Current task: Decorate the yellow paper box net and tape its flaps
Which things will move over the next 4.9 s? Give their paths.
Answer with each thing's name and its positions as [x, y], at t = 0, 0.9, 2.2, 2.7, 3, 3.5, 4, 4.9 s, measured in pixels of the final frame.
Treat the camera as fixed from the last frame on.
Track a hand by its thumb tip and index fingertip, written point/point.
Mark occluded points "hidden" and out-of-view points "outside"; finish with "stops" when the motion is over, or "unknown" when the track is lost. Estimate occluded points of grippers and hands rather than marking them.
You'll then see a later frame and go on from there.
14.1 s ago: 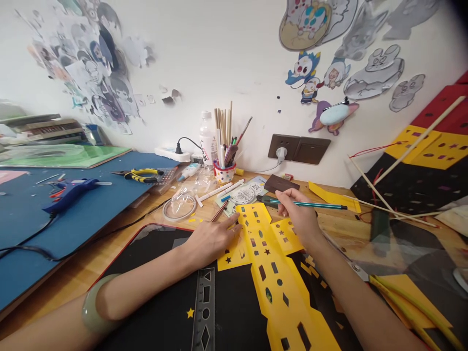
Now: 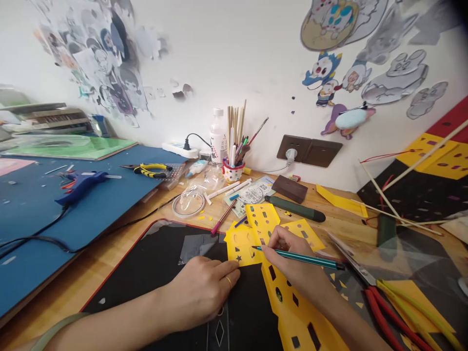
left hand: [231, 284]/[242, 275] [229, 274]/[245, 268] stops

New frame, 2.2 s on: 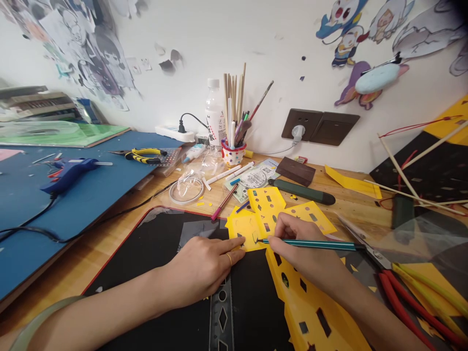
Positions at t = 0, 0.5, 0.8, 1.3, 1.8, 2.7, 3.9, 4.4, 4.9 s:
teal marker pen: [313, 244] [308, 242] [308, 241] [306, 243] [309, 243] [307, 245] [400, 212] hidden [427, 223]
left hand: [232, 261]/[247, 254] [231, 263]/[246, 254] [232, 262]/[247, 255] [232, 262]/[247, 255] [233, 261]/[247, 254] [232, 262]/[247, 253] [232, 265]/[247, 257] [210, 238]/[218, 257] [225, 234]/[231, 235]
right hand: [277, 238]/[282, 243] [274, 234]/[281, 239] [273, 232]/[280, 237] [271, 233]/[276, 238] [274, 236]/[280, 241] [272, 236]/[279, 240] [317, 195]/[334, 209] unknown

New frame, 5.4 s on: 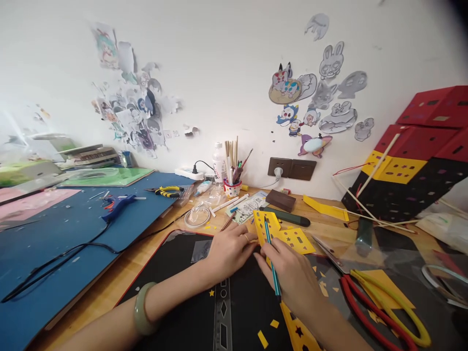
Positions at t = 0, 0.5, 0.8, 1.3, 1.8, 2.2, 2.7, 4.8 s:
teal marker pen: [272, 257] [300, 243] [302, 244] [307, 246] [305, 255] [302, 296] [349, 264] hidden
yellow paper box net: [287, 263] [291, 275] [292, 275] [295, 274] [299, 277] [297, 262] [286, 266] [286, 266]
small yellow paper square: hidden hidden [271, 228] [267, 223] [222, 237] [220, 233] stops
left hand: [253, 241]/[257, 239] [260, 235]/[274, 228] [265, 230]/[279, 220] [261, 222]/[265, 222] [210, 226]/[221, 233] [229, 217]/[233, 219] [233, 214]/[232, 209] unknown
right hand: [259, 255]/[263, 259] [280, 240]/[289, 246] [287, 238]/[290, 245] [292, 240]/[295, 248] [291, 247]/[298, 257] [286, 276]/[291, 290] [314, 236]/[305, 243] unknown

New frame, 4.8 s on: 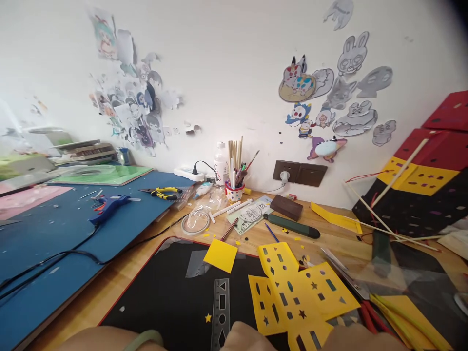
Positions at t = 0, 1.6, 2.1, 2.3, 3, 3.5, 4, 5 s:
white marker pen: [233, 179] [233, 179] [233, 179] [233, 179] [233, 174] [233, 177] [236, 174] [328, 192]

